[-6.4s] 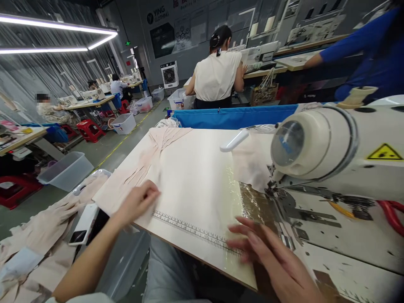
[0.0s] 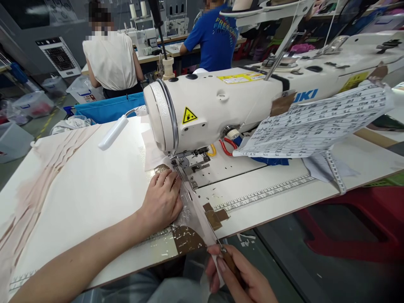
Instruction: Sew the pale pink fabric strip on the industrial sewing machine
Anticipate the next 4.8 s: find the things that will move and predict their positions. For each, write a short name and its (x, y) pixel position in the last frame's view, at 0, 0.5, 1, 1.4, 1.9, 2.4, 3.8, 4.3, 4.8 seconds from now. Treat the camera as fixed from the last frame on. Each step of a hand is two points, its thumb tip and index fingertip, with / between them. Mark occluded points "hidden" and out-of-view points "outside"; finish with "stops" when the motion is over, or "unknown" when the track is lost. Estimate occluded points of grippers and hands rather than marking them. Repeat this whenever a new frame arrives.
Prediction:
pale pink fabric strip: (197, 215) (197, 215) (183, 217) (186, 204) (183, 202) (182, 202) (197, 212) (203, 217) (202, 219)
wooden-handled awl: hidden hidden (207, 251) (194, 191) (189, 184) (187, 184) hidden hidden (227, 251)
left hand: (179, 195)/(182, 179) (176, 187)/(179, 174) (172, 169)/(173, 171) (174, 169)/(174, 172) (174, 168)/(175, 171) (174, 169)/(173, 169) (176, 183)/(181, 174) (169, 184)/(181, 174) (169, 184)/(180, 174)

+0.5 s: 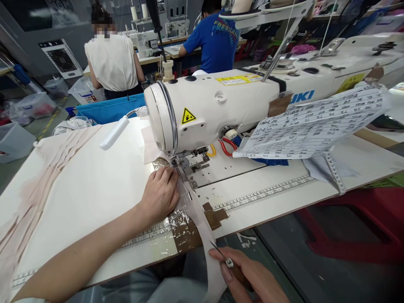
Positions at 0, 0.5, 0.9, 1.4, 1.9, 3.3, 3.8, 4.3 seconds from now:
pale pink fabric strip: (197, 215) (183, 216) (186, 203) (183, 202) (182, 202) (197, 211) (202, 216) (202, 218)
wooden-handled awl: hidden (206, 248) (194, 190) (189, 184) (187, 184) hidden hidden (226, 250)
left hand: (176, 186)/(179, 174) (172, 169)/(173, 171) (174, 169)/(174, 171) (174, 168)/(175, 171) (174, 169)/(173, 169) (176, 182)/(181, 173) (169, 184)/(181, 174) (169, 183)/(180, 174)

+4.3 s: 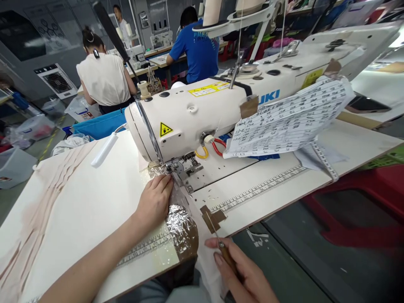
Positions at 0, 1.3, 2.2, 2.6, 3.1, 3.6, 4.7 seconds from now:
pale pink fabric strip: (199, 223) (189, 222) (181, 218) (168, 210) (175, 214) (173, 208) (172, 210)
wooden-handled awl: (225, 252) (199, 208) (193, 202) (170, 237) (192, 199) (186, 192) (183, 191)
left hand: (165, 191)/(175, 180) (164, 184)/(175, 179) (165, 187)/(171, 178) (169, 181)/(170, 181) (168, 173)/(168, 178) stops
right hand: (214, 248)/(207, 244) (197, 207)/(189, 206) (192, 204)/(184, 198) (176, 239)/(162, 226) (193, 203)/(189, 194) (189, 195)/(184, 189) (185, 195)/(182, 190)

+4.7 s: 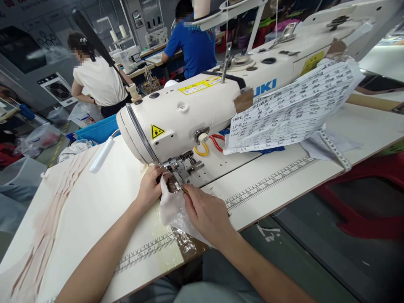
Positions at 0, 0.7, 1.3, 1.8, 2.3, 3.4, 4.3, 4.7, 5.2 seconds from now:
pale pink fabric strip: (174, 210) (174, 210) (191, 228) (192, 229) (192, 228) (188, 221) (183, 211) (187, 205) (185, 199)
wooden-handled awl: (184, 190) (182, 187) (220, 244) (221, 242) (214, 228) (197, 214) (191, 214) (213, 213) (214, 213)
left hand: (168, 173)/(169, 176) (166, 174)/(166, 177) (169, 189)/(175, 181) (167, 196)/(176, 182) (173, 196)/(176, 180) (177, 202)/(180, 185) (176, 200)/(178, 184) (178, 200)/(179, 185) (179, 203)/(180, 187)
right hand: (187, 194)/(183, 189) (187, 193)/(184, 189) (226, 246)/(213, 239) (231, 246)/(214, 236) (225, 235)/(211, 226) (208, 218)/(196, 215) (199, 219)/(190, 214) (212, 213)/(205, 208) (211, 214)/(205, 208)

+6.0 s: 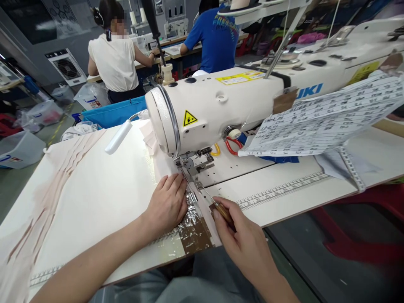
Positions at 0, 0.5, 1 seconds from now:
pale pink fabric strip: (188, 181) (161, 161) (158, 156)
wooden-handled awl: (222, 211) (197, 214) (185, 196)
left hand: (186, 197)/(187, 180) (182, 187)/(184, 174) (179, 185)/(182, 174)
right hand: (218, 212)/(213, 200) (192, 208)/(184, 197) (188, 198)/(183, 190)

